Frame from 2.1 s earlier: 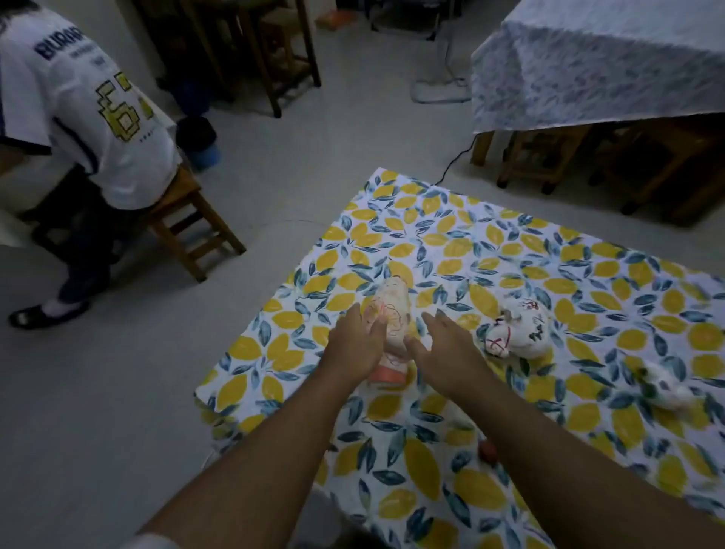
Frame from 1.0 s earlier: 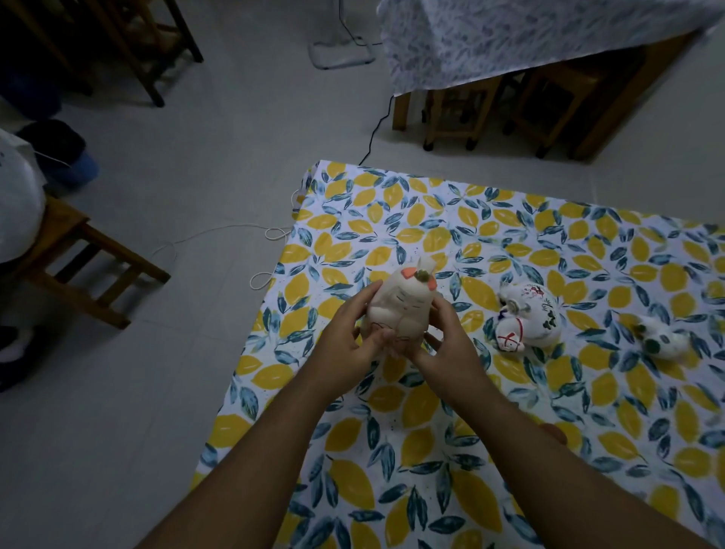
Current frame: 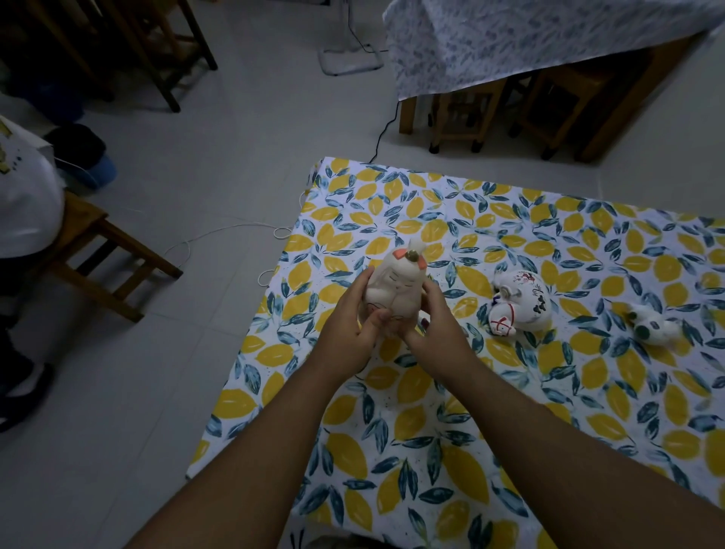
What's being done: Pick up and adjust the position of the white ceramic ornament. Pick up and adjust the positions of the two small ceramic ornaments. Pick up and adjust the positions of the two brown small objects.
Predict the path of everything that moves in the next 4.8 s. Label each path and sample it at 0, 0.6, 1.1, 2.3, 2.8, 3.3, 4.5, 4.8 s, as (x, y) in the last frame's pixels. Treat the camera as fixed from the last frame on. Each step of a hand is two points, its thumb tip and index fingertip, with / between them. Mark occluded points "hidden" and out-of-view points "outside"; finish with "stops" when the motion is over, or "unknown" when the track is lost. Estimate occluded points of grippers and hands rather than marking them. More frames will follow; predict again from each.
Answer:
painted white ceramic lucky cat: (519, 302) (519, 302) (524, 299) (481, 313) (495, 317) stops
tiny white ceramic ornament: (654, 327) (654, 327) (646, 321) (545, 336) (560, 337) stops
small brown gourd-shaped figure: (536, 423) (536, 423) (536, 423) (536, 423) (536, 423) (549, 423) (633, 349) (626, 350)
small brown gourd-shaped figure: hidden outside outside outside outside hidden (681, 355) (673, 361)
left hand: (387, 306)/(373, 268) (526, 372)/(484, 324) (557, 316)/(525, 302) (506, 330)/(479, 291) (539, 336)/(496, 294) (569, 441)/(539, 401) (625, 360)/(639, 336) (616, 362)/(629, 335)
right hand: (393, 318)/(404, 277) (573, 379)/(579, 338) (666, 329)/(663, 311) (543, 344)/(552, 315) (561, 356)/(581, 322) outside (670, 368)/(676, 343) (668, 369)/(668, 347)

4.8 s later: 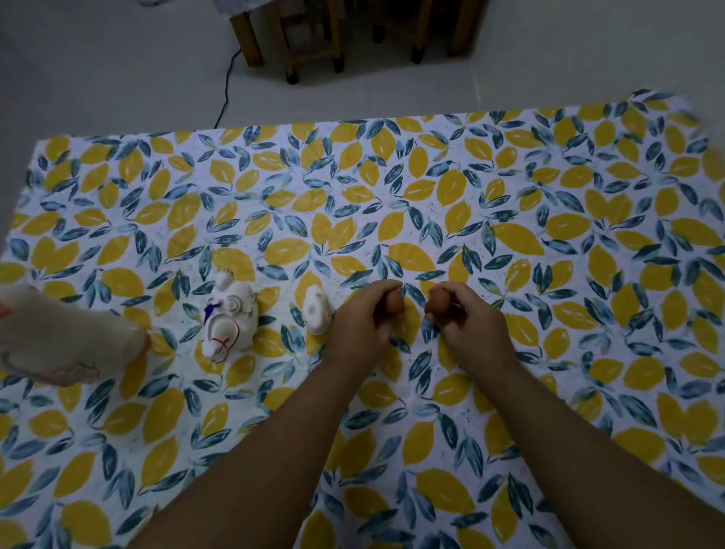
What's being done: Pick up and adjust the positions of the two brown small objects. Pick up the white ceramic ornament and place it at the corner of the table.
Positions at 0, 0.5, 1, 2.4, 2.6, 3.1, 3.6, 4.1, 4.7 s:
tall white ceramic figurine: (66, 337) (66, 337) (66, 337) (55, 325) (26, 329) (282, 217) outside outside outside
left hand: (386, 318)/(394, 284) (392, 325)/(395, 275) (376, 353)/(350, 301) (20, 365)/outside outside (224, 255)/(219, 160) outside outside outside
right hand: (434, 312)/(433, 288) (438, 323)/(433, 288) (412, 341)/(426, 292) outside/(3, 320) outside (273, 300)/(327, 179) outside outside outside

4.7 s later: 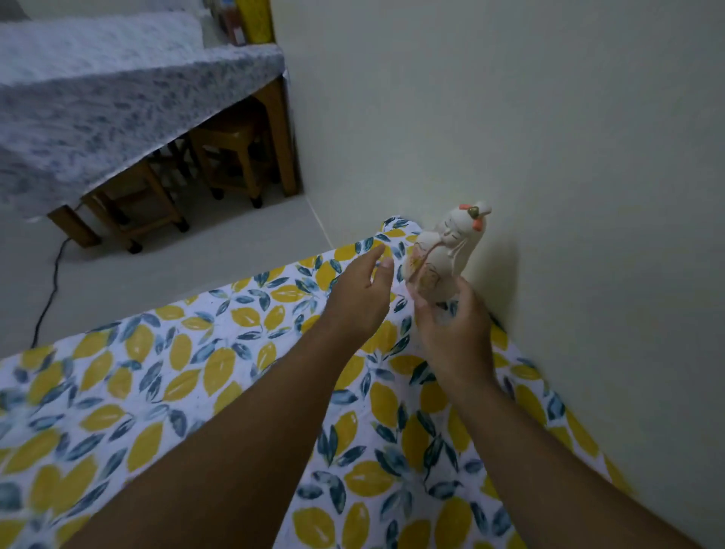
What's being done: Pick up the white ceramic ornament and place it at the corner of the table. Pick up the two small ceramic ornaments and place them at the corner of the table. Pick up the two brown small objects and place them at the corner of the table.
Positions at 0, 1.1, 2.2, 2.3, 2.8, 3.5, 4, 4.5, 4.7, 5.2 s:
painted white ceramic lucky cat: hidden outside (413, 367) (436, 354) (465, 333) (461, 338) stops
tiny white ceramic ornament: hidden outside (466, 400) (480, 389) (488, 387) (491, 395) stops
small brown gourd-shaped figure: outside outside outside outside outside outside outside (230, 548) (345, 507) (543, 448)
small brown gourd-shaped figure: outside outside outside outside outside outside outside (310, 537) (426, 512) (588, 496)
left hand: (389, 256)/(385, 240) outside (412, 387)/(409, 352) (437, 371)/(435, 337) (462, 355)/(449, 320) (346, 434)/(318, 388) outside/(130, 530) outside/(255, 519) (369, 523)/(371, 472) (546, 466)/(552, 429)
right hand: (418, 291)/(451, 271) outside (447, 408)/(466, 376) (461, 396)/(481, 366) (473, 395)/(491, 372) (388, 444)/(397, 402) outside/(177, 508) outside/(310, 510) (415, 525)/(427, 490) (566, 498)/(582, 476)

